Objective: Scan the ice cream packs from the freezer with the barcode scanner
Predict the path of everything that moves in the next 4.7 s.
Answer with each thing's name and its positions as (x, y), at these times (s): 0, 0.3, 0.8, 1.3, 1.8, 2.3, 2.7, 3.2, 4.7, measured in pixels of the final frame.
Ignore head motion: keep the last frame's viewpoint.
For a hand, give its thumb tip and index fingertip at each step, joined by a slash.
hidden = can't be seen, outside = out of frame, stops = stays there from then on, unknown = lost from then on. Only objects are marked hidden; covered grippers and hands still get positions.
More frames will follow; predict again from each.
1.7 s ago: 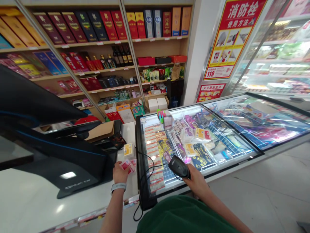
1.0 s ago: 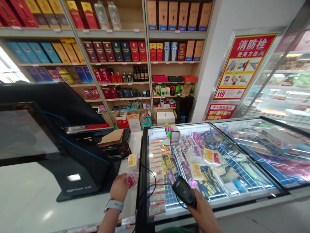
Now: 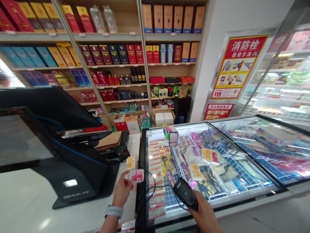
black barcode scanner: (186, 193) (185, 193) (185, 193) (187, 194) (189, 194) (190, 193) (189, 189) (188, 187) (188, 185)
clear pack with pink label: (137, 175) (138, 175) (137, 168) (143, 166) (147, 163) (153, 160) (156, 159) (158, 157) (158, 158)
left hand: (131, 180)/(129, 172) (135, 178)/(131, 170) (135, 175)/(129, 168) (141, 173)/(135, 166) (145, 170)/(139, 164) (150, 167)/(145, 160) (153, 165)/(149, 157) stops
right hand: (191, 206)/(187, 197) (190, 205)/(187, 197) (189, 206)/(186, 197) (193, 207)/(189, 197) (194, 207)/(190, 198) (197, 206)/(192, 198) (195, 202)/(191, 194) (194, 198)/(191, 190) (194, 197)/(191, 189)

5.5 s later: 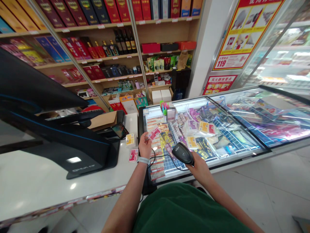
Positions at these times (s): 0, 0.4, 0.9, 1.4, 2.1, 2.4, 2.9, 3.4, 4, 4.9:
black barcode scanner: (183, 153) (182, 154) (183, 154) (182, 154) (182, 154) (182, 154) (183, 154) (183, 155) (189, 157) (203, 160)
clear pack with pink label: (155, 134) (155, 134) (155, 134) (155, 134) (155, 134) (155, 133) (155, 134) (157, 136) (172, 141) (192, 142)
left hand: (151, 139)/(148, 133) (151, 140)/(148, 133) (152, 140)/(148, 133) (152, 140)/(148, 133) (151, 140)/(148, 133) (152, 140)/(148, 133) (153, 140)/(148, 133) (154, 142)/(150, 137) (171, 146)/(166, 142) (193, 148)/(187, 145)
right hand: (188, 162)/(186, 156) (188, 162)/(186, 156) (188, 163)/(186, 156) (187, 162)/(185, 157) (187, 162)/(185, 157) (188, 162)/(185, 156) (187, 162)/(185, 156) (188, 163)/(187, 159) (194, 166)/(192, 161) (205, 169)/(205, 164)

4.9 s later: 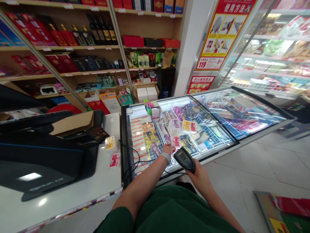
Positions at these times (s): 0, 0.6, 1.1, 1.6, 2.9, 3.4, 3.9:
black barcode scanner: (185, 159) (184, 159) (180, 158) (172, 156) hidden hidden hidden
clear pack with pink label: (115, 160) (115, 160) (115, 160) (115, 160) (125, 153) (138, 152) (140, 152)
left hand: (177, 147)/(172, 144) (176, 146)/(173, 146) (169, 145)/(168, 145) unknown
right hand: (187, 168)/(187, 163) (187, 167)/(186, 163) (182, 165)/(183, 159) (175, 163)/(175, 157) unknown

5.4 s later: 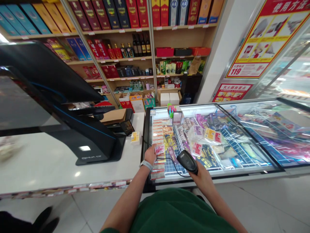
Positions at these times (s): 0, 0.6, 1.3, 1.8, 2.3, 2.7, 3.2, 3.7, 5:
clear pack with pink label: (159, 149) (160, 149) (160, 147) (160, 145) (161, 143) (161, 141) stops
left hand: (154, 152)/(157, 145) (155, 152)/(158, 144) (156, 151)/(158, 144) (156, 149)/(157, 143) (157, 147)/(157, 141) (157, 146)/(157, 140) (156, 144)/(155, 138) stops

